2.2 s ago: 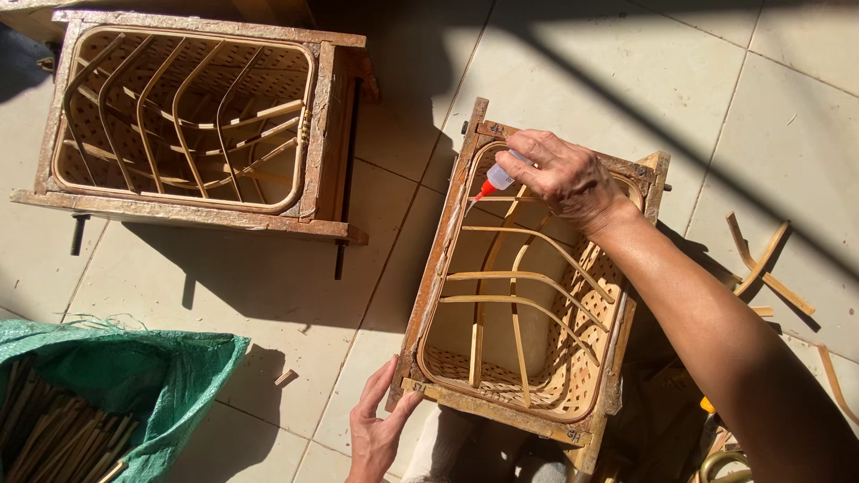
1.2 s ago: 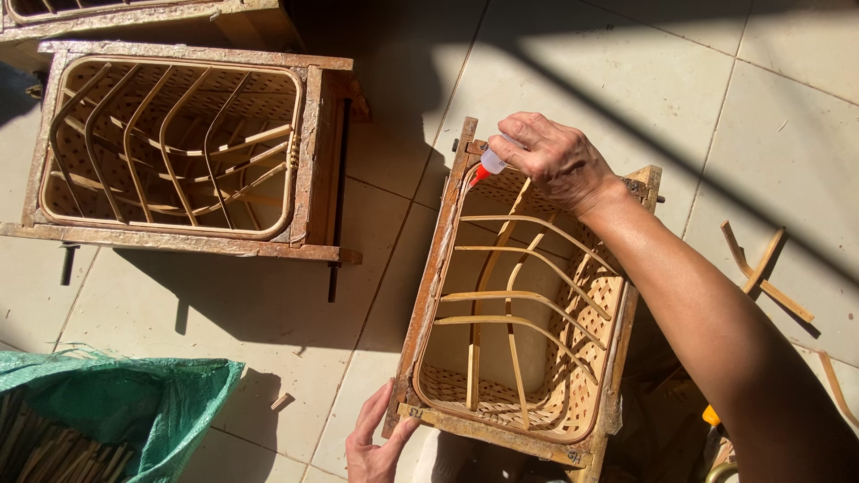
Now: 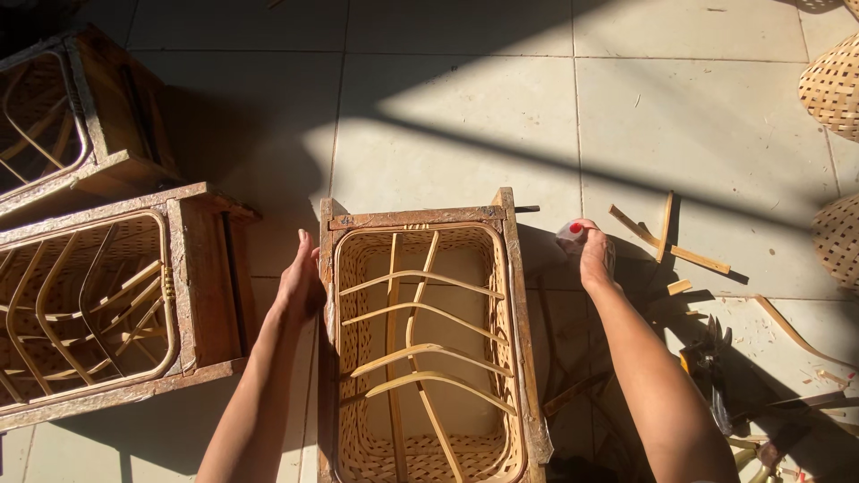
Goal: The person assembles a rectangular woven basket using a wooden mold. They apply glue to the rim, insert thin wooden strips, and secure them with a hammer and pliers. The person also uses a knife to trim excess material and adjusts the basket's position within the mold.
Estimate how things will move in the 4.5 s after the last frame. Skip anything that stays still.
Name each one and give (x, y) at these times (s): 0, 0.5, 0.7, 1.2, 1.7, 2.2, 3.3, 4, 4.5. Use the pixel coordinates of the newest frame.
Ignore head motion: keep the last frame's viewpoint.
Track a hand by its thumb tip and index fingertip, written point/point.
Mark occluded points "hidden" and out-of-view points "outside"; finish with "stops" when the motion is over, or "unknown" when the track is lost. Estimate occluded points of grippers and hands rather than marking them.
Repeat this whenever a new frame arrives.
wooden mold with rectangular woven basket: (427, 352) (421, 352) (419, 350) (364, 252) (415, 302) (415, 302) (407, 283) (423, 272) (418, 277)
small glue bottle with red cap: (570, 236) (564, 234) (564, 234) (564, 234) (564, 234) (564, 234) (435, 338) (436, 323) (436, 313)
left hand: (299, 232)/(329, 249) (316, 224)/(339, 233) (314, 218)/(341, 226) outside/(82, 216) (336, 433)/(329, 413) (330, 429)/(279, 373) (351, 314)/(351, 266) stops
right hand: (590, 216)/(572, 220) (529, 228)/(517, 236) (510, 214)/(484, 226) (604, 253)/(544, 204) (496, 464)/(507, 463) (578, 312)/(594, 286) (452, 345)/(434, 323) (434, 331)/(410, 320) (446, 310)/(436, 300)

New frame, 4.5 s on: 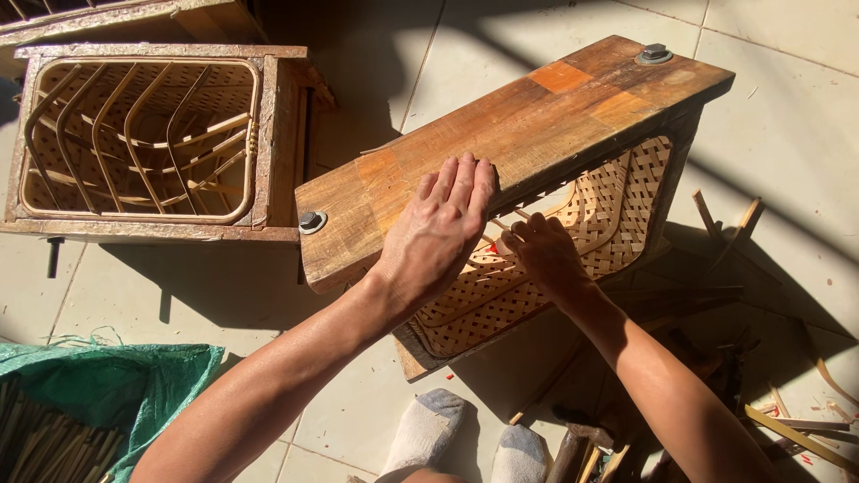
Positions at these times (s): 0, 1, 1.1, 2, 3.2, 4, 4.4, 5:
wooden mold with rectangular woven basket: (517, 199) (508, 197) (505, 199) (495, 221) (482, 240) (520, 240) (527, 247) (533, 243)
small glue bottle with red cap: (507, 246) (565, 219) (572, 217) (692, 255) (703, 238) stops
knife with long wooden handle: hidden hidden hidden hidden outside outside (687, 471) outside
left hand: (464, 206)/(482, 156) (470, 204)/(490, 150) (471, 203)/(489, 150) (435, 176)/(454, 127) (494, 384)/(495, 329) (532, 390)/(554, 354) (533, 384)/(563, 354) (525, 392)/(559, 362)
right hand: (515, 247)/(508, 234) (572, 220)/(566, 208) (577, 219)/(571, 207) (672, 267)/(699, 252) (654, 482)/(662, 472) outside/(625, 431) (637, 441)/(615, 400) (615, 470)/(616, 417)

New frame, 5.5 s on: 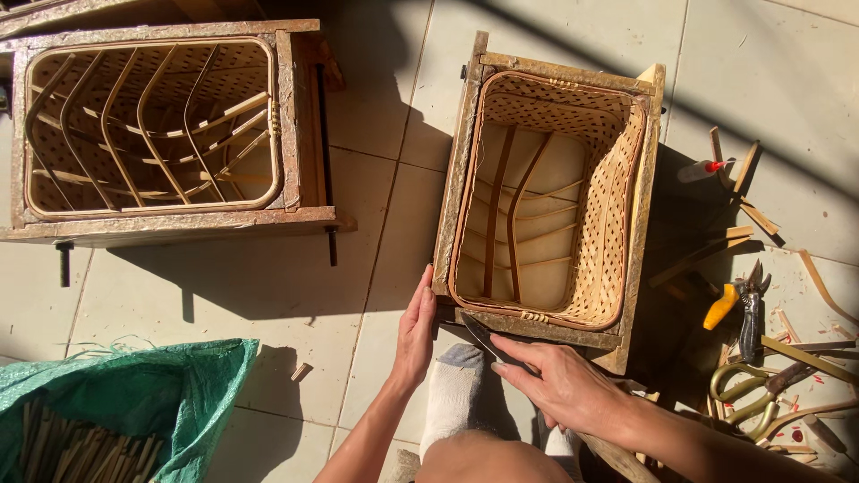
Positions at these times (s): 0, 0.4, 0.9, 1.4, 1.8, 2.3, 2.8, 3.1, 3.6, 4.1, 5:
knife with long wooden handle: (553, 400) (562, 395) (541, 385) (630, 230) (540, 94) (523, 73) (404, 96) (469, 22) (634, 46) outside outside
left hand: (429, 295)/(428, 272) (450, 285)/(435, 254) (471, 290)/(439, 251) (484, 277)/(438, 230) (480, 255)/(454, 207) (461, 264)/(458, 203) (471, 238)/(421, 203) (466, 238)/(432, 205) (476, 179)/(433, 146) (467, 181)/(430, 145) (460, 187)/(431, 144)
right hand: (498, 370)/(490, 334) (495, 352)/(493, 329) (493, 367)/(492, 325) (578, 245)/(550, 223) (507, 147)/(517, 140) (503, 137)/(517, 123) (419, 140)/(440, 134) (453, 60)/(467, 64) (562, 66)/(562, 59) (530, 57)/(529, 51) (521, 47)/(530, 48)

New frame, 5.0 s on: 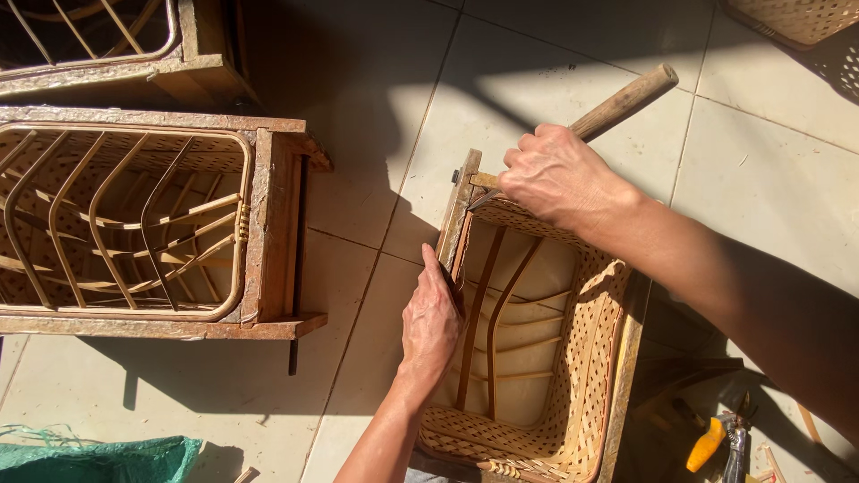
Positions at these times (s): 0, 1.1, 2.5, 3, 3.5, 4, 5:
wooden mold with rectangular woven basket: (526, 335) (524, 347) (501, 343) (523, 345) (497, 344) (506, 343) (509, 340)
knife with long wooden handle: (572, 137) (770, 292) (767, 226) outside outside (695, 423) outside
left hand: (443, 297)/(418, 249) (484, 281)/(437, 227) (542, 208)/(535, 198) (516, 348)/(507, 304) (607, 379)/(576, 315) (616, 381)/(577, 311) (624, 399)/(576, 315)
right hand: (523, 177)/(533, 179) (686, 261)/(685, 261) (672, 239)/(675, 241) (693, 423)/(684, 413) outside (658, 356)/(653, 373) (688, 466)/(682, 466)

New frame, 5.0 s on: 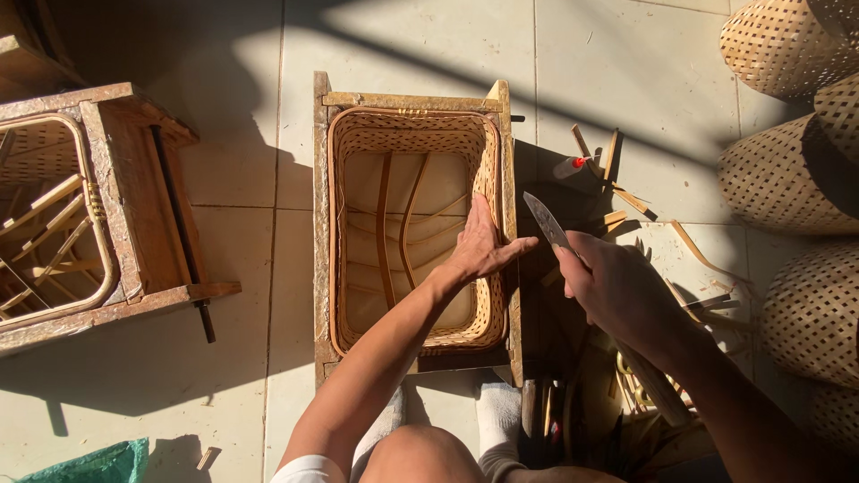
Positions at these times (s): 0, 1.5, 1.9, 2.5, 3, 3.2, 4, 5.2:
wooden mold with rectangular woven basket: (416, 231) (405, 245) stops
long thin bamboo strip: hidden hidden outside outside (355, 410) (336, 428) (333, 366) hidden
left hand: (531, 247)/(478, 196) outside outside outside (371, 408)/(374, 380) (304, 434)/(306, 441) (549, 351)/(542, 332) unknown

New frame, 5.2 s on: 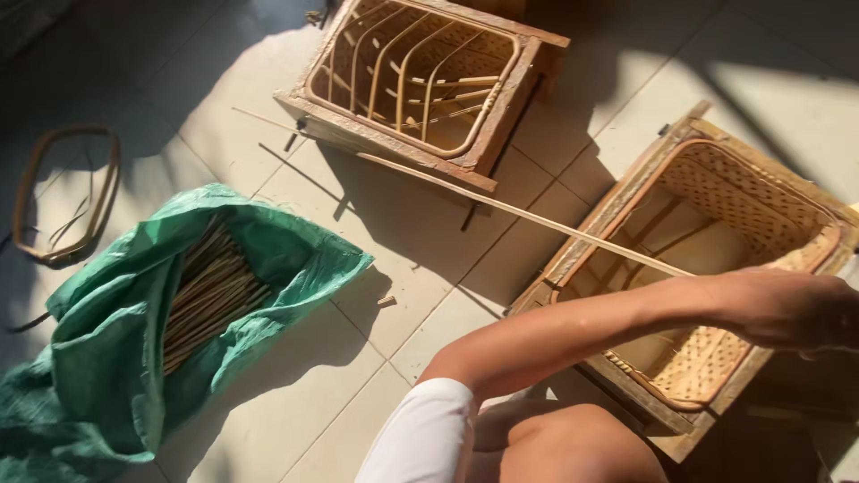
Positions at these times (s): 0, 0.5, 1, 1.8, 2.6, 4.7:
long thin bamboo strip: hidden (570, 224) (575, 242) (580, 258) (487, 238) (511, 195)
cutting pliers with yellow and black handles: hidden (776, 434) (795, 420) (824, 442) outside (823, 451)
right hand: (750, 377)/(743, 376) (733, 466)/(755, 425) (745, 456)/(776, 415) (771, 463)/(786, 444) outside outside

